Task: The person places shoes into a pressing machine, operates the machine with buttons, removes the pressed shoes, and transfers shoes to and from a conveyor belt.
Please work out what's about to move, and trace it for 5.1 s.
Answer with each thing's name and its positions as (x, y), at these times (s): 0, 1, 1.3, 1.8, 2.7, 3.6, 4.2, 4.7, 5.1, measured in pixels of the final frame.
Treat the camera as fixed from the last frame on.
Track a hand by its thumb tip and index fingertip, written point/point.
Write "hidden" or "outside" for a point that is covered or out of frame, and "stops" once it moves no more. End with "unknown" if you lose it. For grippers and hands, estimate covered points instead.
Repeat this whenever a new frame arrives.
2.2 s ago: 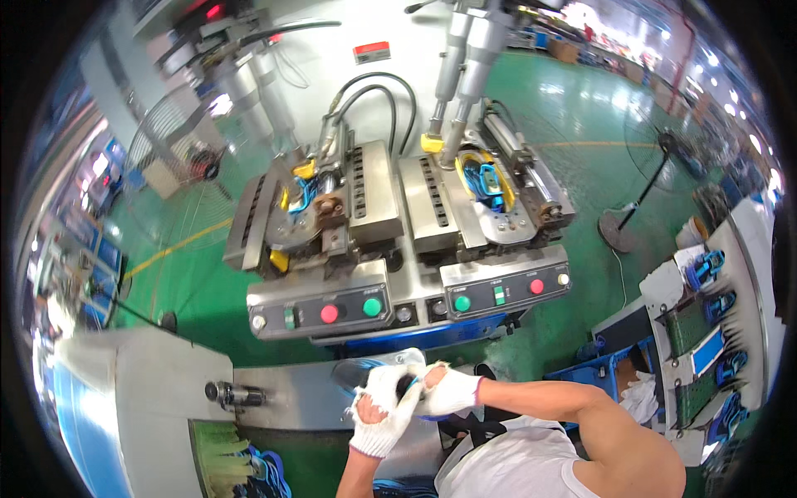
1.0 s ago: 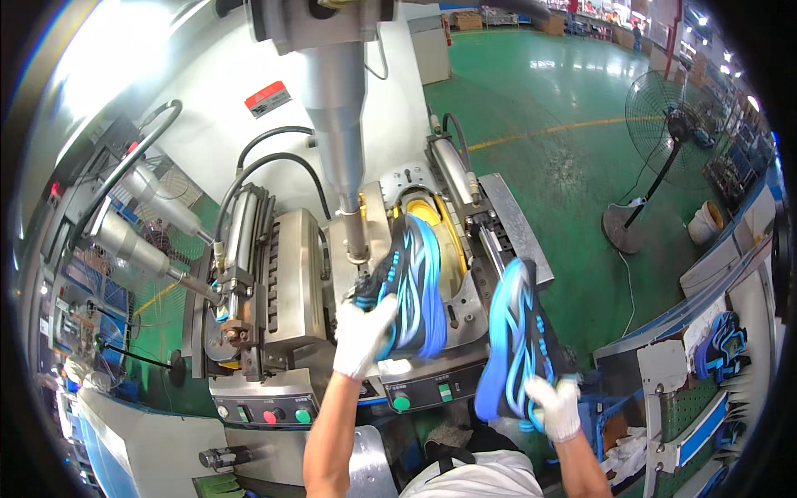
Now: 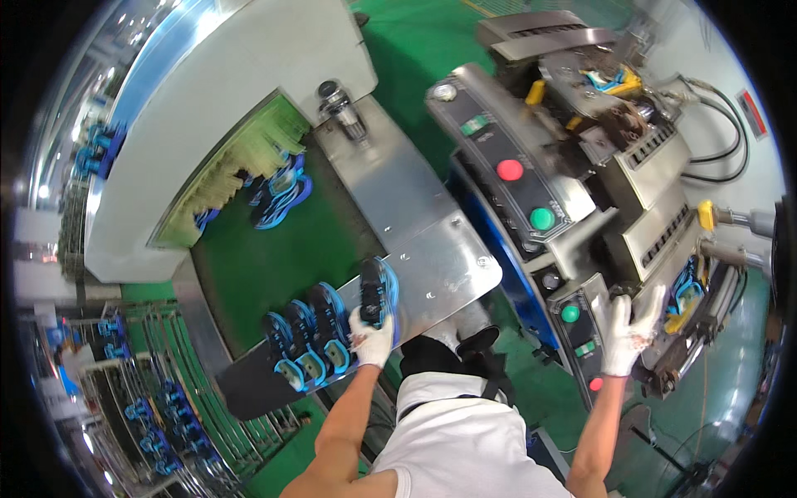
black and blue sneaker: (377, 299) (386, 300) (472, 360) (470, 478) hidden hidden hidden hidden hidden
black and blue sneaker: (330, 324) (352, 291) (458, 308) (553, 437) hidden hidden hidden hidden hidden
black and blue sneaker: (281, 195) (281, 195) (281, 195) (281, 195) (281, 195) (315, 155) (528, 151) (597, 137) (586, 125)
black and blue sneaker: (604, 81) (604, 81) (604, 81) (604, 81) (604, 81) (604, 81) (604, 81) (604, 81) (539, 28)
left hand: (392, 317)/(365, 305) (349, 304)/(333, 281) (427, 323)/(449, 293) (539, 428)/(574, 422) (315, 185)/(317, 187) (331, 173)/(327, 166) (455, 56)/(454, 26) (511, 29)/(511, 15) (522, 47)/(514, 29)
right hand: (623, 297)/(659, 288) (378, 307)/(391, 320) (450, 372)/(438, 385) (466, 469)/(454, 488) (535, 304)/(538, 301) (359, 191)/(369, 173) (533, 198)/(524, 184) (591, 187)/(591, 162) (583, 159)/(582, 149)

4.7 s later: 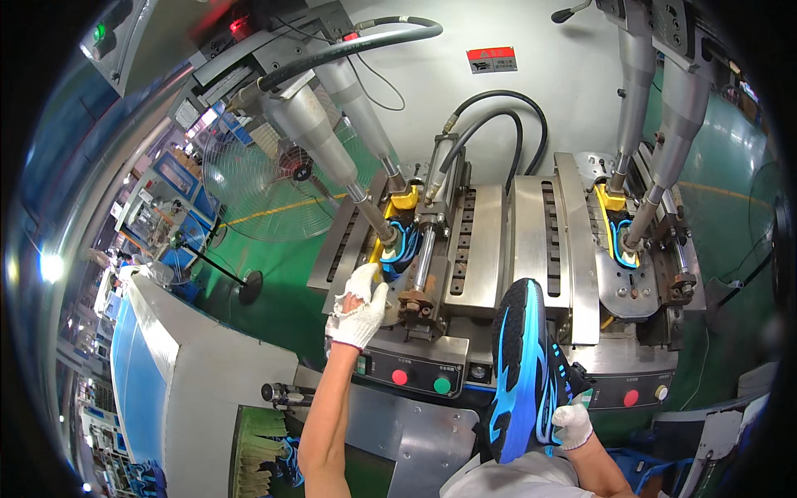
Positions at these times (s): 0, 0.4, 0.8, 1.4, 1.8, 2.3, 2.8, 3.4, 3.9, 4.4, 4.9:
black and blue sneaker: (529, 371) (514, 365) (532, 378) (399, 255) (430, 244) (404, 254) (415, 225) stops
black and blue sneaker: (400, 244) (405, 248) (404, 246) (352, 423) (382, 490) outside outside (403, 490) outside hidden hidden
black and blue sneaker: outside outside outside outside outside outside outside (397, 489) (577, 495) (695, 482) hidden
left hand: (384, 287)/(374, 268) (407, 271)/(387, 252) (408, 244)/(382, 234) (359, 443)/(331, 436) outside outside outside outside outside unknown
right hand: (551, 414)/(539, 375) (530, 404)/(524, 366) (539, 408)/(542, 373) (394, 254)/(398, 248) (412, 236)/(415, 234) (381, 287)/(391, 254) (434, 460)/(426, 424) outside outside unknown

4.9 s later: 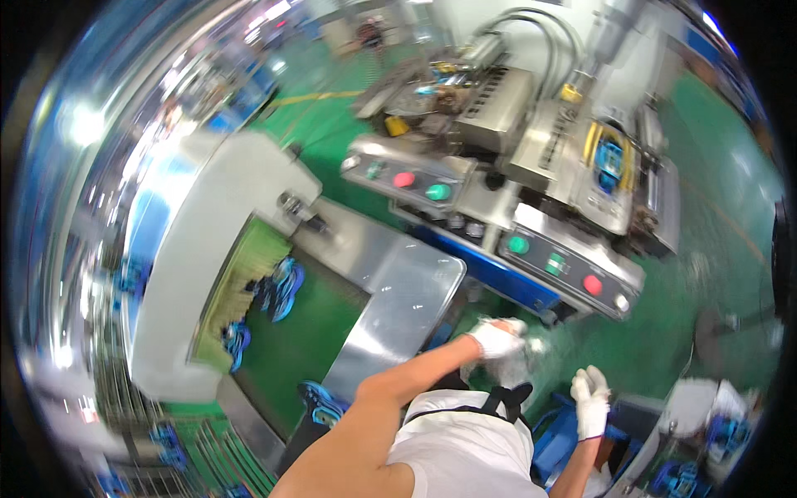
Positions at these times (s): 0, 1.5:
black and blue sneaker: (284, 289) (328, 321)
left hand: (522, 343)/(522, 333) (337, 330)/(334, 323)
right hand: (578, 381)/(590, 367) (349, 332)/(347, 315)

